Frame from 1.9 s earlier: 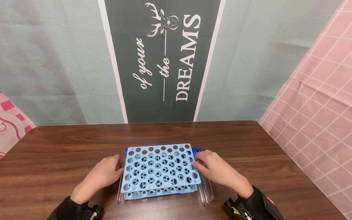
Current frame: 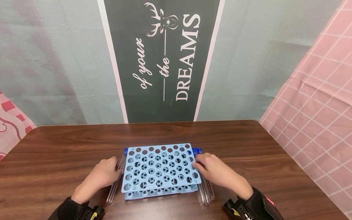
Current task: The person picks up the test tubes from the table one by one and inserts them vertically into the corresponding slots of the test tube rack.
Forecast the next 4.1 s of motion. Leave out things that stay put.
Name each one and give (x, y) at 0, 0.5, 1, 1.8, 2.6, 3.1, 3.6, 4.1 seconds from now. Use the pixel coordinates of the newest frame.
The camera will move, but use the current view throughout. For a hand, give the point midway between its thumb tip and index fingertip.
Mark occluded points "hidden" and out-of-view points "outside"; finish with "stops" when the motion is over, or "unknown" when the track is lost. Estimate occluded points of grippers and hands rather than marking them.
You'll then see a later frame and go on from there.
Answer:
clear test tube with blue cap: (118, 175) (114, 167) (111, 159) (118, 146) (119, 136) (124, 138) (125, 140) (127, 141)
left hand: (121, 172) (117, 163) (114, 155) (119, 144) (121, 136) (126, 138) (127, 139) (128, 141)

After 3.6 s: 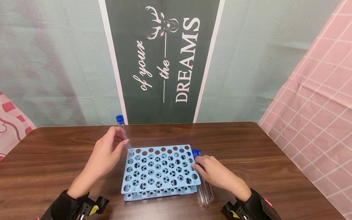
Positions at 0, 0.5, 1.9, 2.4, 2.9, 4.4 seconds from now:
clear test tube with blue cap: (125, 139) (127, 141) (131, 149) stops
left hand: (127, 139) (129, 141) (134, 150) (134, 150) (133, 150) (128, 179)

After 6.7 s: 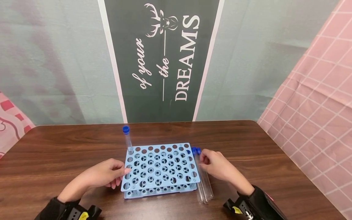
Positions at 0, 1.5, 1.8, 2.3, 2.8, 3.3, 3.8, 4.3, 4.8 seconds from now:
clear test tube with blue cap: (205, 174) (205, 174) (205, 174) (204, 174) (203, 171) (203, 169) (204, 167) (205, 166) (205, 165)

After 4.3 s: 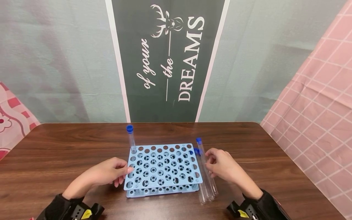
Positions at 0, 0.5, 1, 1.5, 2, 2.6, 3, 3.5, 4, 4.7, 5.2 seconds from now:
clear test tube with blue cap: (207, 166) (207, 165) (208, 163) (211, 162) (214, 161) (214, 161) (214, 162) (213, 161) (213, 160) (213, 157) (215, 154)
right hand: (209, 163) (210, 163) (211, 161) (214, 161) (219, 162) (217, 163) (216, 163) (217, 163) (216, 161) (216, 159) (218, 156)

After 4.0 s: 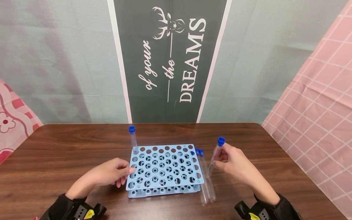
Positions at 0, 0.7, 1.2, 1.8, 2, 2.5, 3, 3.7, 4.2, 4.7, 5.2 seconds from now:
clear test tube with blue cap: (215, 161) (215, 158) (216, 155) (214, 150) (212, 148) (208, 144) (203, 141) (192, 143) (185, 144) (182, 144) (179, 143)
right hand: (218, 161) (218, 159) (220, 157) (218, 151) (217, 149) (212, 145) (207, 143) (195, 145) (189, 146) (186, 146) (182, 145)

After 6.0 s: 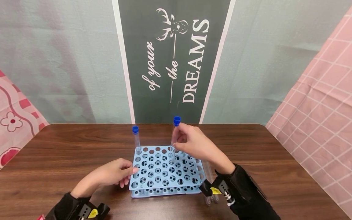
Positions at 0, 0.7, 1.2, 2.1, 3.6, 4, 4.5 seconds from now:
clear test tube with blue cap: (174, 142) (169, 142) (165, 141) (160, 140) (152, 135) (149, 134) (147, 133)
right hand: (176, 144) (171, 143) (167, 143) (163, 143) (154, 136) (151, 135) (149, 133)

